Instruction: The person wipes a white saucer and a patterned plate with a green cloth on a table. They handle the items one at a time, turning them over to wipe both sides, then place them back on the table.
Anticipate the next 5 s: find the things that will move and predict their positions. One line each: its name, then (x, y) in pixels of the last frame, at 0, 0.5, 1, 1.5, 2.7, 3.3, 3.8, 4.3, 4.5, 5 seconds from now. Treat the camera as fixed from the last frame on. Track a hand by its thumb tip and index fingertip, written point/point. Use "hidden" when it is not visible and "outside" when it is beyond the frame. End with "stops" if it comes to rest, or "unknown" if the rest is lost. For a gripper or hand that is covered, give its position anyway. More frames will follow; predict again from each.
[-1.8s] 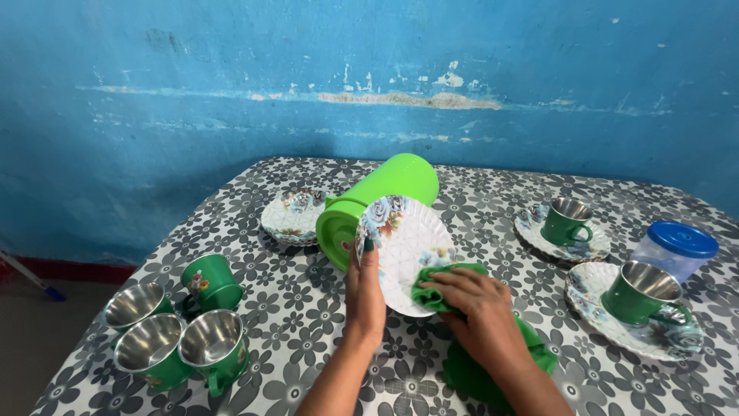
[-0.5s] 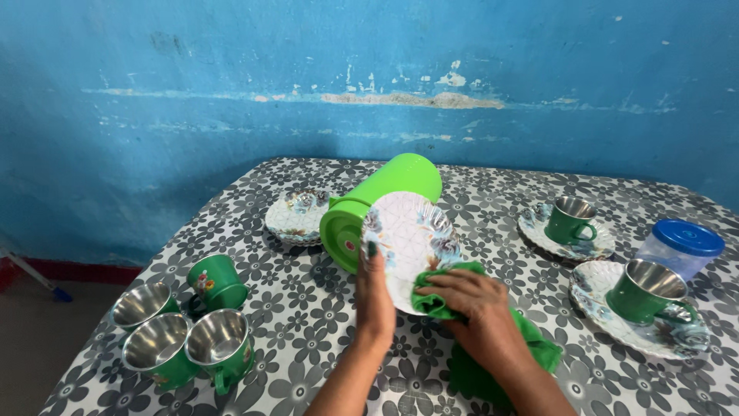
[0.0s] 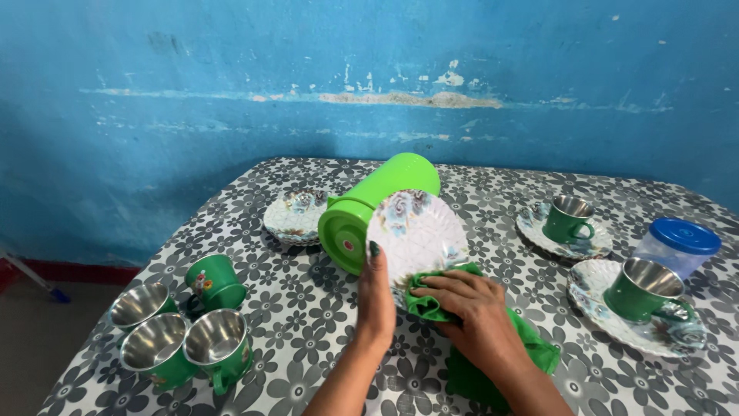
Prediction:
white floral saucer: (417, 248) (413, 251) (415, 249) (417, 245) (450, 253) (443, 268) (434, 257) (442, 265) stops
green cloth: (478, 333) (481, 332) (485, 330) (484, 329) (502, 318) (491, 315) (488, 327) (499, 313) stops
left hand: (374, 250)/(384, 235) (367, 250)/(385, 241) (382, 255)/(385, 243) (391, 257)/(396, 246) (401, 266)/(442, 265) (395, 261)/(422, 263) (383, 262)/(407, 248) (392, 270)/(420, 256) (391, 267)/(422, 265) (394, 265)/(425, 256)
right hand: (436, 329)/(417, 287) (441, 325)/(419, 282) (445, 320)/(425, 282) (441, 323)/(424, 282) (449, 315)/(419, 274) (463, 306)/(440, 263) (449, 314)/(424, 279) (476, 300)/(456, 256) (475, 301)/(456, 256) (467, 301)/(451, 257)

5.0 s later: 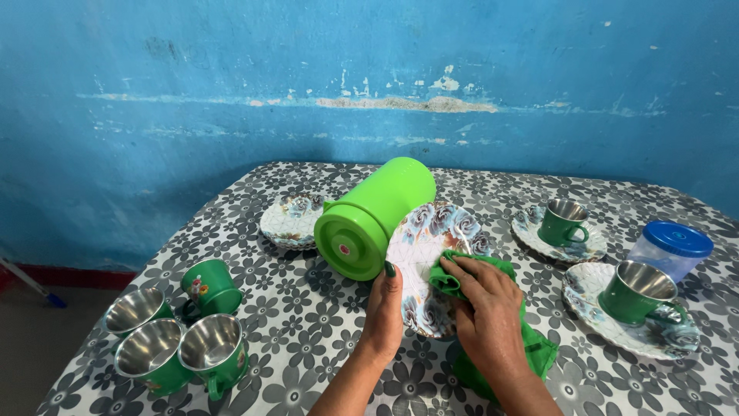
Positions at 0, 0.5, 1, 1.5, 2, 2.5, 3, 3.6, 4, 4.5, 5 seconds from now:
white floral saucer: (434, 268) (443, 272) (438, 275) (433, 266) (431, 262) (405, 249) stops
green cloth: (492, 319) (488, 322) (488, 323) (484, 332) (491, 323) (484, 328) (485, 329) stops
left hand: (388, 269)/(420, 259) (398, 267)/(412, 285) (392, 266)/(416, 271) (379, 262)/(400, 243) (390, 277)/(414, 249) (352, 251)/(368, 239) (359, 254)/(377, 232) (383, 263)/(372, 238) (366, 257)/(366, 236) (366, 255)/(373, 238) (374, 255)/(373, 239)
right hand: (462, 304)/(445, 261) (452, 306)/(433, 266) (463, 306)/(444, 267) (453, 313)/(427, 285) (471, 297)/(453, 258) (446, 312)/(426, 280) (449, 308)/(436, 280) (431, 327)/(416, 292) (442, 322)/(422, 281) (443, 324)/(421, 283) (435, 331)/(413, 290)

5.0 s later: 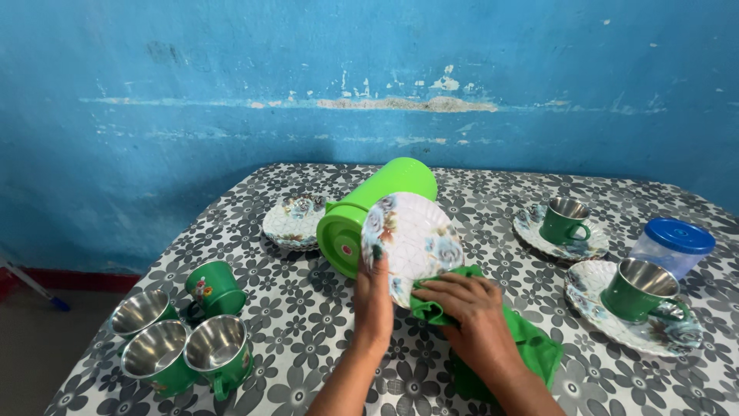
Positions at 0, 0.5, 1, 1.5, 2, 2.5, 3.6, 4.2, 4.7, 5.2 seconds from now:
green cloth: (487, 333) (486, 332) (485, 336) (485, 340) (481, 340) (482, 338) (485, 325) (474, 326) (472, 336) (468, 338)
left hand: (377, 255)/(376, 238) (388, 258)/(383, 239) (396, 264)/(389, 242) (393, 262)/(390, 238) (385, 260)/(380, 235) (383, 254)/(389, 238) (377, 259)/(384, 232) (365, 260)/(357, 243) (383, 262)/(374, 241) (384, 258)/(377, 235)
right hand: (438, 330)/(416, 289) (440, 328)/(417, 287) (434, 330)/(414, 293) (428, 334)/(413, 296) (424, 334)/(408, 296) (425, 333)/(407, 292) (439, 313)/(432, 287) (423, 323)/(411, 294) (428, 323)/(419, 295) (428, 327)/(421, 297)

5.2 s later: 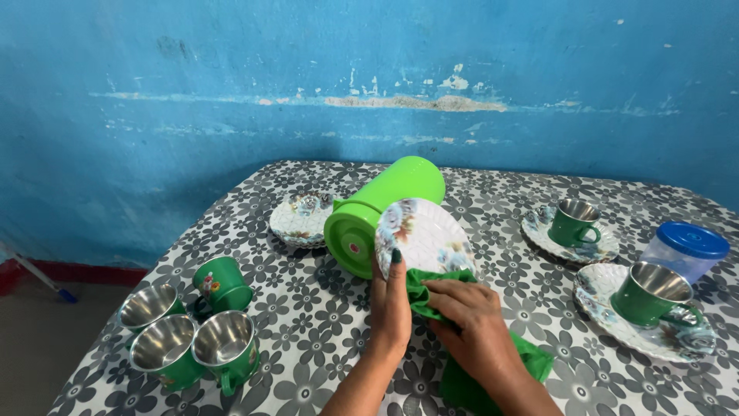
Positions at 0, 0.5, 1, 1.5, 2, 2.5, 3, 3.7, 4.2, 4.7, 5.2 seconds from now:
white floral saucer: (424, 254) (417, 255) (420, 250) (419, 252) (424, 252) (433, 255) (454, 274) (460, 279) (468, 281) (412, 247) (420, 248)
green cloth: (476, 337) (476, 335) (480, 335) (479, 337) (478, 338) (475, 340) (500, 327) (500, 325) (488, 339) (471, 340) (494, 331)
left hand: (392, 255)/(384, 233) (388, 256)/(381, 234) (403, 258)/(393, 234) (400, 254)/(391, 229) (388, 248)/(390, 228) (390, 253)/(402, 235) (420, 268)/(433, 238) (432, 275)/(437, 248) (423, 274)/(443, 250) (379, 266)/(383, 229) (388, 252)/(390, 235)
right hand: (435, 325)/(429, 295) (442, 322)/(431, 295) (444, 322)/(435, 290) (440, 321)/(434, 291) (443, 319)/(436, 287) (432, 322)/(428, 297) (485, 286)/(480, 258) (485, 292)/(485, 257) (460, 305)/(444, 275) (440, 323)/(426, 288) (458, 308)/(444, 276)

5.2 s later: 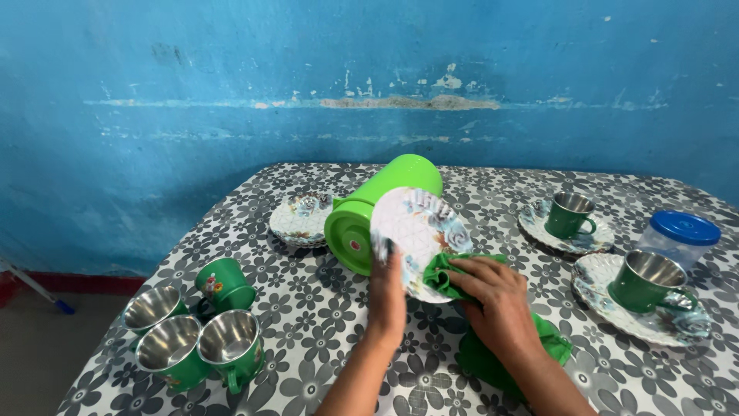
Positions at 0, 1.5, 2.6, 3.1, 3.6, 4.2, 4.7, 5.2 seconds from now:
green cloth: (497, 324) (494, 327) (498, 329) (492, 332) (486, 336) (476, 342) stops
left hand: (390, 248)/(391, 233) (382, 246)/(392, 232) (404, 255)/(395, 232) (404, 256)/(400, 238) (409, 258)/(400, 237) (389, 258)/(390, 233) (402, 254)/(398, 235) (396, 253)/(398, 234)
right hand: (461, 303)/(445, 271) (455, 316)/(436, 279) (459, 309)/(449, 278) (450, 310)/(439, 283) (441, 321)/(428, 291) (437, 327)/(420, 291) (438, 328)/(425, 296) (439, 322)/(427, 289)

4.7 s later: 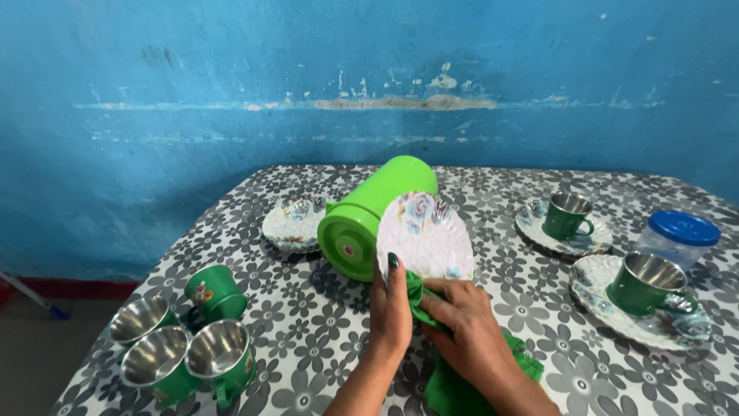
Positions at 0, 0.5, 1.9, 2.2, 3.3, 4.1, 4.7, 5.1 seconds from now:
white floral saucer: (425, 250) (421, 247) (417, 256) (462, 290) (409, 253) (429, 254) (443, 272) (467, 290)
green cloth: (471, 349) (472, 349) (479, 348) (504, 334) (479, 329) (476, 348) (493, 332) (512, 320)
left hand: (394, 261)/(390, 240) (387, 259)/(390, 238) (379, 256)/(393, 241) (416, 271)/(439, 261) (359, 252)/(370, 239) (389, 257)/(391, 238) (387, 260)/(409, 251) (428, 278)/(435, 246)
right hand: (432, 334)/(419, 302) (433, 328)/(420, 295) (448, 311)/(440, 287) (459, 297)/(458, 266) (442, 316)/(425, 289) (433, 326)/(424, 298) (451, 333)/(422, 311) (492, 285)/(485, 254)

